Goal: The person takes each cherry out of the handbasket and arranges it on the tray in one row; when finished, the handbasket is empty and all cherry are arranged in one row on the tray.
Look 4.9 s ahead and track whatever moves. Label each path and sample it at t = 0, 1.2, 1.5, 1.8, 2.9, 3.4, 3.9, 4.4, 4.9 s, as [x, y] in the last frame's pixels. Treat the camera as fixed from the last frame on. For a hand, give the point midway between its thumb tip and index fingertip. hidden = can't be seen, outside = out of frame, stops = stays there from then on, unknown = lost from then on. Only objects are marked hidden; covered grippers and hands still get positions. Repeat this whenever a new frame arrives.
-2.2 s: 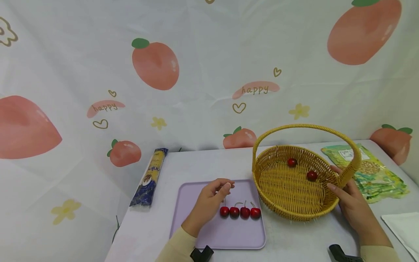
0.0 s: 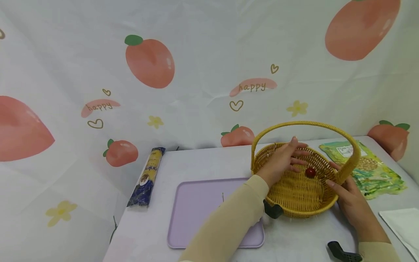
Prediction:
red cherry: [310, 172] [310, 172] hidden hidden [311, 160] [300, 168] [279, 175] [251, 181] [229, 189]
left hand: [304, 143] [317, 161] [317, 180] [316, 178] [319, 163] [309, 171] [286, 177] [255, 182] [232, 191]

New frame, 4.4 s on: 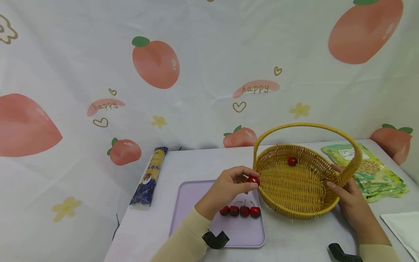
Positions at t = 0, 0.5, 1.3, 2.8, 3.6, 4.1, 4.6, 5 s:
red cherry: [253, 181] [231, 189] [214, 204] [215, 210] stops
left hand: [257, 183] [234, 190] [215, 204] [216, 211] [214, 210] [214, 211] [215, 210] [211, 201]

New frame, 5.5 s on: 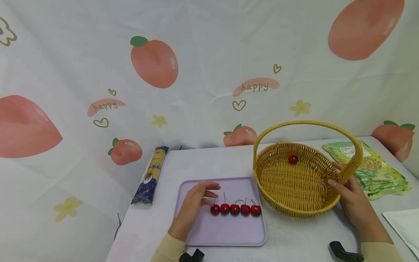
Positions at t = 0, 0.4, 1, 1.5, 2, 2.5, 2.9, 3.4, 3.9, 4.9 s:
left hand: [211, 184] [235, 176] [264, 161] [280, 147] [292, 141] [290, 145] [290, 146] [300, 175] [299, 173] [299, 165]

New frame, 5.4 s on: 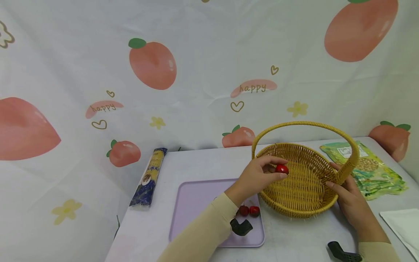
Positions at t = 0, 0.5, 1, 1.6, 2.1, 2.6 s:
red cherry: [282, 170] [267, 176] [238, 178] [215, 187] [203, 196] [199, 205]
left hand: [287, 171] [270, 178] [241, 179] [217, 188] [204, 197] [199, 205]

